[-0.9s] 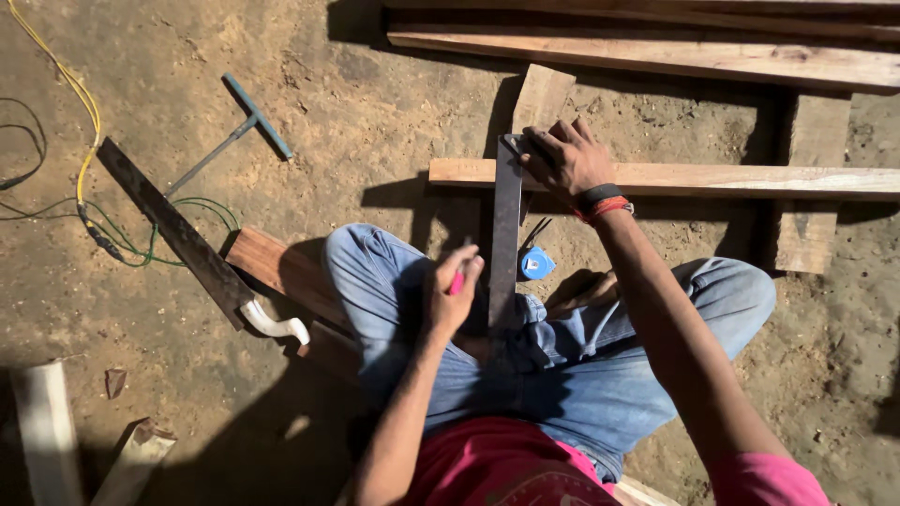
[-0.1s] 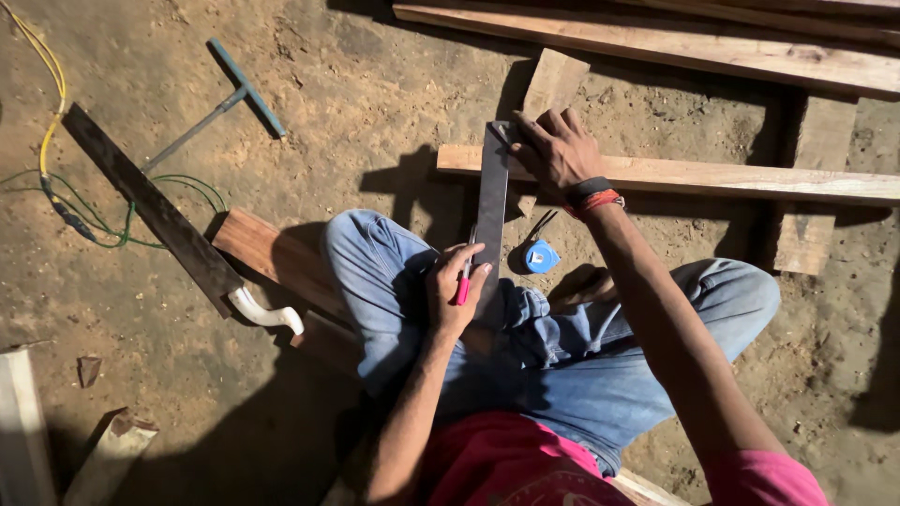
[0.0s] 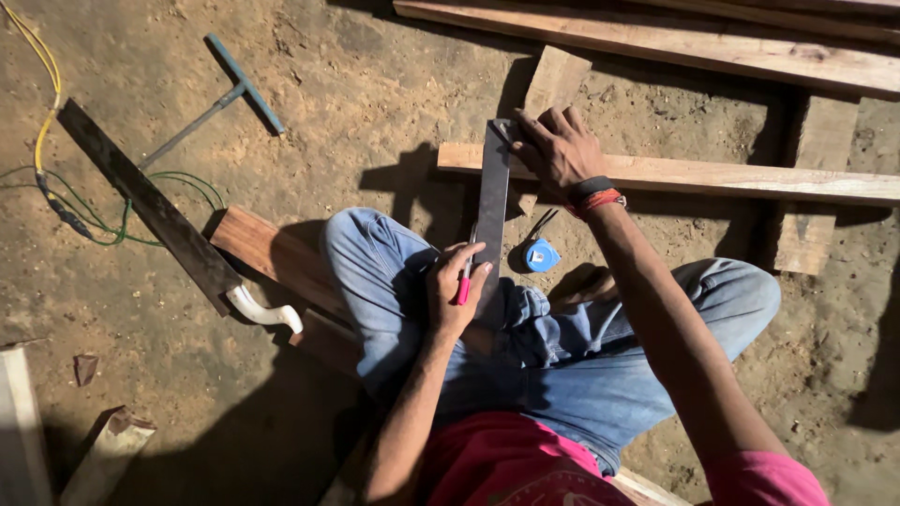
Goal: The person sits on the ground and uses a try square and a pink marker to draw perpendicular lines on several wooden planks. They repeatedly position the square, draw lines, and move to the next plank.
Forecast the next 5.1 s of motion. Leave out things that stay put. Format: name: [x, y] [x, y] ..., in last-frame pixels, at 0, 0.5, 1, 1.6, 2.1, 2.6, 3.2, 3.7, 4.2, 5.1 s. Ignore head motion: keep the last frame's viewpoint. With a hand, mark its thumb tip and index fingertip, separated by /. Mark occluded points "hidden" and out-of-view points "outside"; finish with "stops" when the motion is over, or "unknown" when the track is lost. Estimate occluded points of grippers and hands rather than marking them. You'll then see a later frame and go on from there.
metal try square: [492, 207] [492, 205] [492, 207] [622, 170] [892, 159] [818, 158] [558, 134] [526, 142] stops
pink marker: [465, 278] [460, 271] [466, 181] [409, 179] [427, 153] [421, 150] [416, 195] [414, 231] [418, 231] [482, 201]
long light wooden plank: [678, 176] [678, 176] [678, 176] [689, 177] [710, 182] [700, 195] [682, 203] stops
left hand: [489, 265]/[479, 246] [483, 252]/[473, 234] [483, 163]/[480, 151] [435, 146]/[430, 150] [469, 124]/[459, 137] [455, 130]/[438, 100] [449, 162]/[420, 135] [440, 213]/[417, 184] [443, 215]/[420, 187] [502, 187]/[500, 187]
right hand: [516, 147]/[519, 107] [516, 147]/[523, 109] [515, 148]/[522, 115] [682, 125]/[703, 98] [844, 229]/[839, 226] [887, 251]/[843, 215] [559, 222]/[562, 195] [528, 226]/[528, 195] stops

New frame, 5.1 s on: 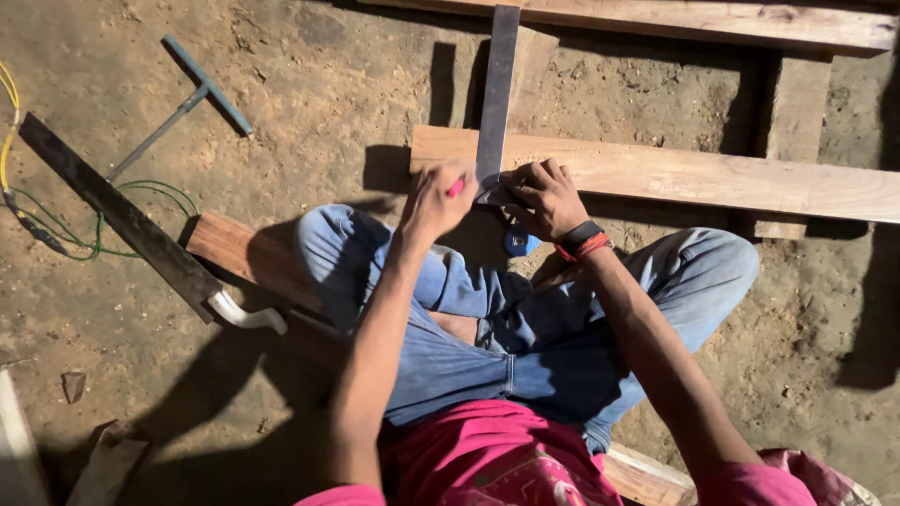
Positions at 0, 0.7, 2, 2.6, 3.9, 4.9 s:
metal try square: [494, 124] [493, 123] [471, 119] [465, 122] [466, 122] [471, 117]
pink marker: [457, 186] [449, 209] [401, 243] [421, 158] [390, 245] [389, 240]
left hand: [476, 170]/[474, 170] [468, 192]/[465, 195] [408, 225]/[404, 205] [450, 134]/[449, 125] [397, 221]/[393, 203] [397, 219]/[390, 198]
right hand: [511, 210]/[503, 183] [509, 210]/[504, 183] [489, 202]/[483, 173] [473, 215]/[470, 188] [482, 207]/[480, 180] [484, 206]/[478, 173]

